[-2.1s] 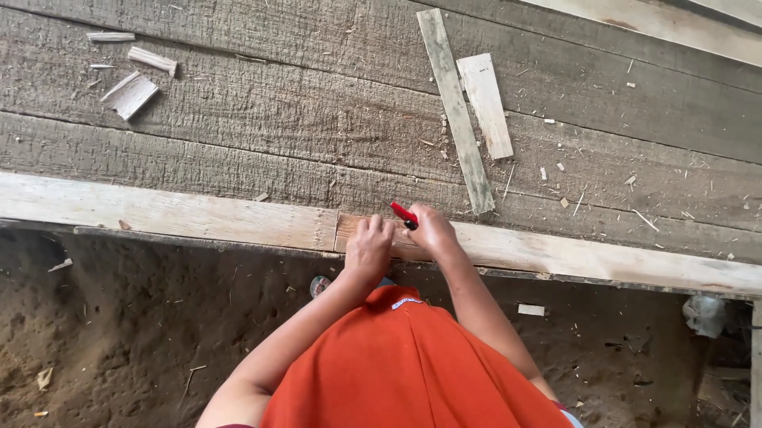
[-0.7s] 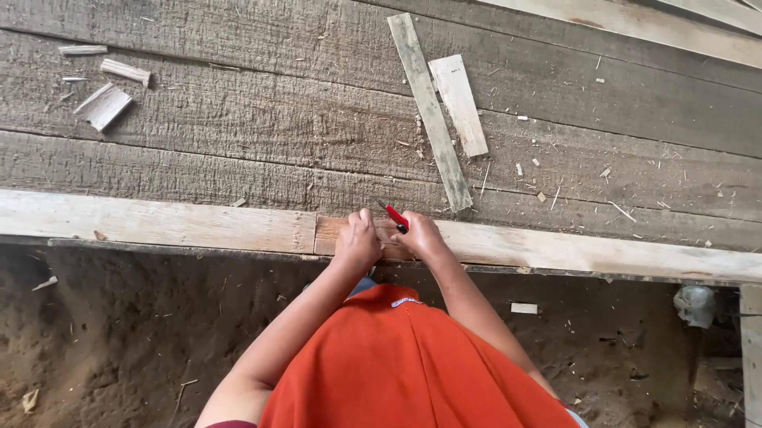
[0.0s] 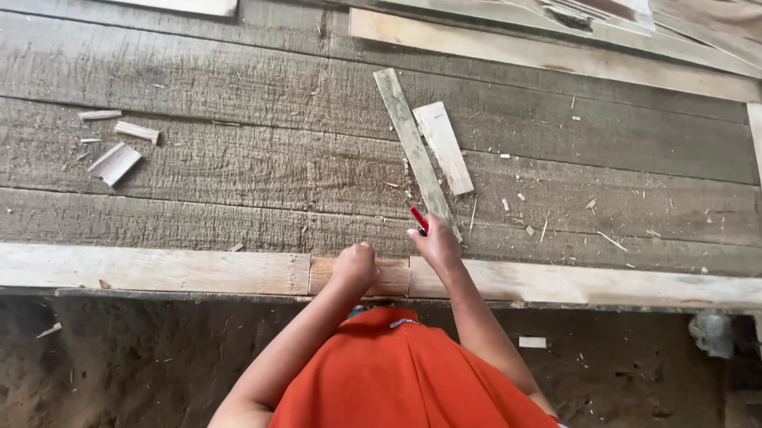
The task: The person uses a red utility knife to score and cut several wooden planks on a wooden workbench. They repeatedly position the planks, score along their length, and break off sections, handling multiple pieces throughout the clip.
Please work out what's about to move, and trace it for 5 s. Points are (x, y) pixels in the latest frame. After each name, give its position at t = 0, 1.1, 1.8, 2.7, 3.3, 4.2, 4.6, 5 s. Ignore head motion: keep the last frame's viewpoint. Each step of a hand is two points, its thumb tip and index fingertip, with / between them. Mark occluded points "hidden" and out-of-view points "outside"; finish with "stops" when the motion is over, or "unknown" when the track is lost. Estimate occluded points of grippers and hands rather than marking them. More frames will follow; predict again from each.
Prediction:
red utility knife: (419, 220) (343, 202) stops
left hand: (370, 263)/(364, 259) (319, 234)/(310, 204) (307, 222)/(323, 210) (323, 214)/(317, 213) (315, 232)/(324, 214) stops
right hand: (409, 234)/(418, 230) (343, 225)/(350, 189) (348, 224)/(346, 193) (355, 223)/(353, 197) stops

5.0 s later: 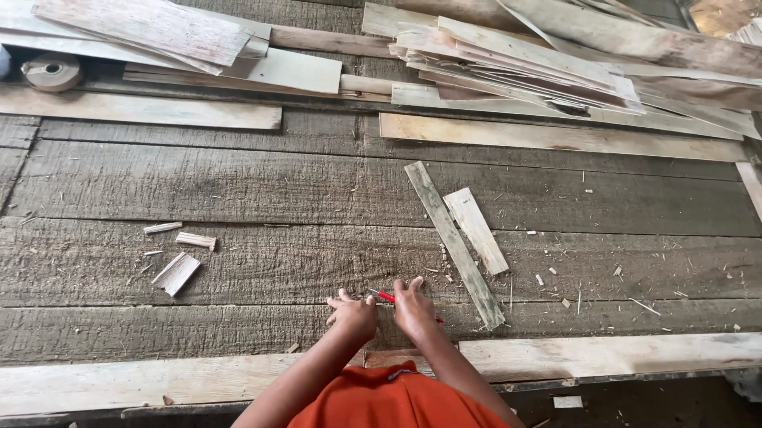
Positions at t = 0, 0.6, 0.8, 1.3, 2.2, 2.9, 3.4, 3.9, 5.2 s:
red utility knife: (388, 297) (395, 294) (404, 267) (429, 160) (449, 120) (458, 119) (446, 147) (444, 184) (428, 210)
long pale veneer strip: (574, 115) (574, 115) (574, 115) (574, 115) (538, 113) (532, 115) (497, 134) (440, 172) (349, 212)
left hand: (366, 319)/(370, 302) (370, 311)/(362, 307) (383, 285)/(366, 289) (408, 171)/(401, 156) (419, 114)/(419, 86) (412, 119)/(418, 107) (397, 153)/(404, 123) (369, 192)/(376, 162) (344, 215)/(349, 196)
right hand: (402, 314)/(401, 291) (389, 301)/(396, 280) (399, 273)/(405, 274) (423, 168)/(428, 157) (444, 105)/(453, 110) (455, 105)/(460, 112) (440, 133)/(447, 141) (441, 169)/(446, 176) (427, 192)/(430, 200)

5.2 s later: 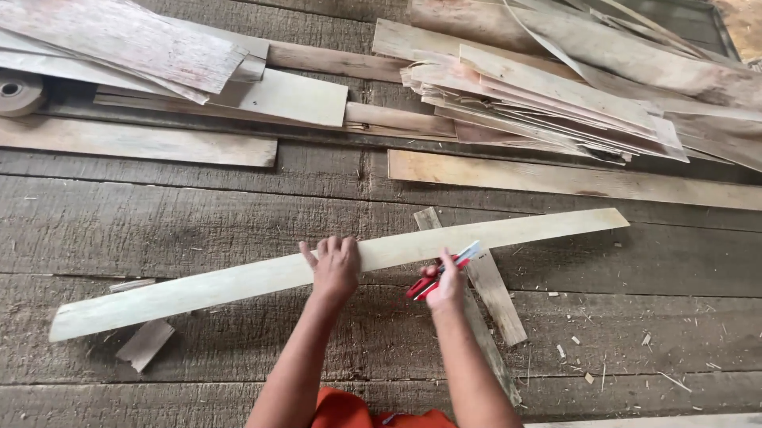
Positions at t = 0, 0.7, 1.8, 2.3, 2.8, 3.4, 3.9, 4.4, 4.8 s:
red utility knife: (443, 272) (423, 275) (414, 270) (397, 278) (359, 289) (352, 292) (357, 244) (382, 194) (392, 189)
long pale veneer strip: (351, 258) (295, 263) (257, 245) (245, 238) stops
left hand: (346, 272)/(352, 249) (346, 273)/(359, 244) (335, 269)/(346, 227) (324, 273)/(317, 236) (307, 311)/(295, 281) (260, 317)/(258, 286) (273, 269)/(274, 239) (306, 209)/(300, 185) (313, 203)/(305, 179)
right hand: (442, 251)/(445, 259) (416, 258)/(422, 263) (407, 249)/(413, 255) (379, 265)/(383, 263) (357, 306)/(356, 287) (347, 311)/(348, 290) (352, 254)/(356, 245) (374, 199)/(383, 191) (381, 191)/(396, 182)

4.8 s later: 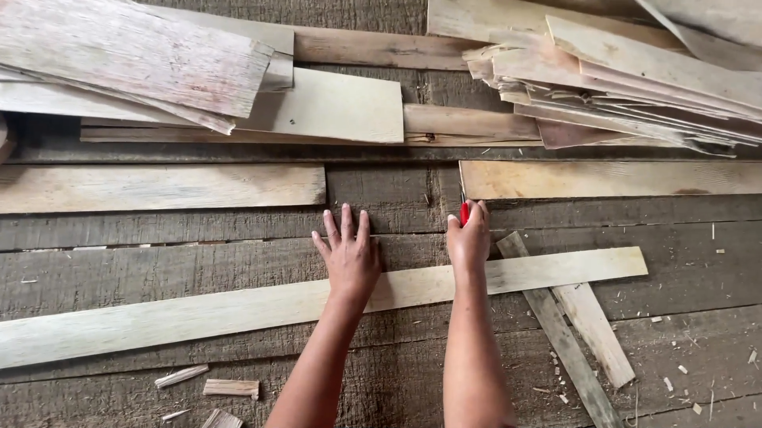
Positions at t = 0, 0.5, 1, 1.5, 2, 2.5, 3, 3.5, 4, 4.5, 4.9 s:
red utility knife: (464, 213) (464, 215) (455, 238) (401, 256) (416, 245) (407, 181) (375, 152) (371, 130) (365, 116) stops
long pale veneer strip: (316, 301) (329, 297) (330, 276) (300, 267) (282, 269) (276, 266) stops
wide cream veneer sheet: (321, 107) (321, 107) (321, 107) (321, 107) (321, 107) (321, 107) (329, 93) (337, 76) stops
left hand: (376, 246)/(363, 216) (410, 305)/(414, 269) (381, 288)/(390, 252) (352, 285)/(352, 244) (352, 280)/(345, 239) (353, 190)/(334, 168) (326, 140)/(307, 122) (325, 141)/(305, 94) (327, 146)/(306, 95) (324, 150)/(319, 139) (342, 130)/(322, 125)
right hand: (451, 217)/(467, 203) (453, 221)/(466, 206) (451, 248)/(447, 230) (402, 277)/(397, 249) (414, 259)/(410, 241) (398, 182)/(398, 170) (371, 164)/(365, 135) (375, 143)/(375, 133) (374, 131)/(374, 128) (364, 123)/(368, 114) (363, 121)/(363, 112)

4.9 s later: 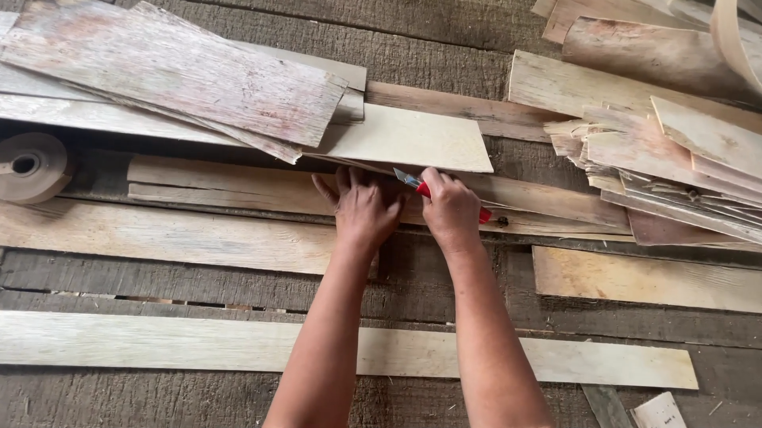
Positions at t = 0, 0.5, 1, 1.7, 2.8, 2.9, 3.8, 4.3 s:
red utility knife: (426, 190) (421, 192) (483, 258) (477, 325) outside outside outside outside
long cracked tan veneer strip: (474, 218) (474, 227) (467, 227) (412, 285) outside outside outside outside
wide cream veneer sheet: (401, 137) (400, 141) (394, 161) stops
left hand: (402, 203)/(379, 192) (397, 247)/(385, 202) (398, 248)/(395, 209) (401, 326)/(402, 258) outside outside outside outside
right hand: (425, 194)/(427, 186) (421, 198)/(419, 189) (465, 251)/(485, 252) (476, 289)/(481, 299) outside outside outside outside

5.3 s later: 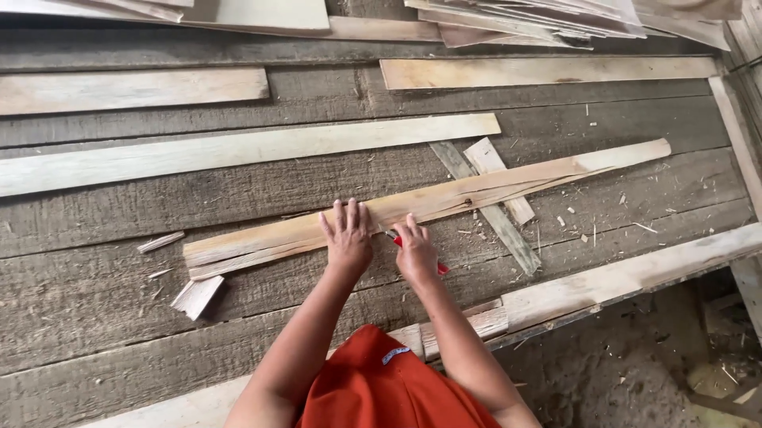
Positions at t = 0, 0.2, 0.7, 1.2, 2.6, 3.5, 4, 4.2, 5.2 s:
red utility knife: (400, 241) (422, 230) (490, 200) (468, 182) (440, 173) (423, 155) (423, 155) (449, 156) (392, 236)
long cracked tan veneer strip: (435, 202) (443, 201) (471, 203) (482, 214) (480, 210) (482, 205) (484, 196) (476, 192) (459, 209)
gray-green wooden slat: (488, 208) (488, 208) (488, 208) (480, 212) (432, 180) (413, 169) (415, 169) (444, 174) (396, 259)
left hand: (366, 240)/(362, 208) (385, 242)/(382, 205) (436, 221)/(439, 203) (448, 244)/(455, 211) (462, 228)/(456, 222) (465, 225)/(470, 208) (447, 219)/(467, 202) (453, 210)/(454, 195) (336, 253)/(339, 225)
right hand: (404, 251)/(394, 228) (422, 234)/(416, 217) (489, 201)/(490, 195) (465, 192)/(470, 182) (422, 181)/(414, 162) (403, 166)/(398, 151) (408, 169)/(397, 165) (424, 172)/(419, 148) (368, 237)/(383, 210)

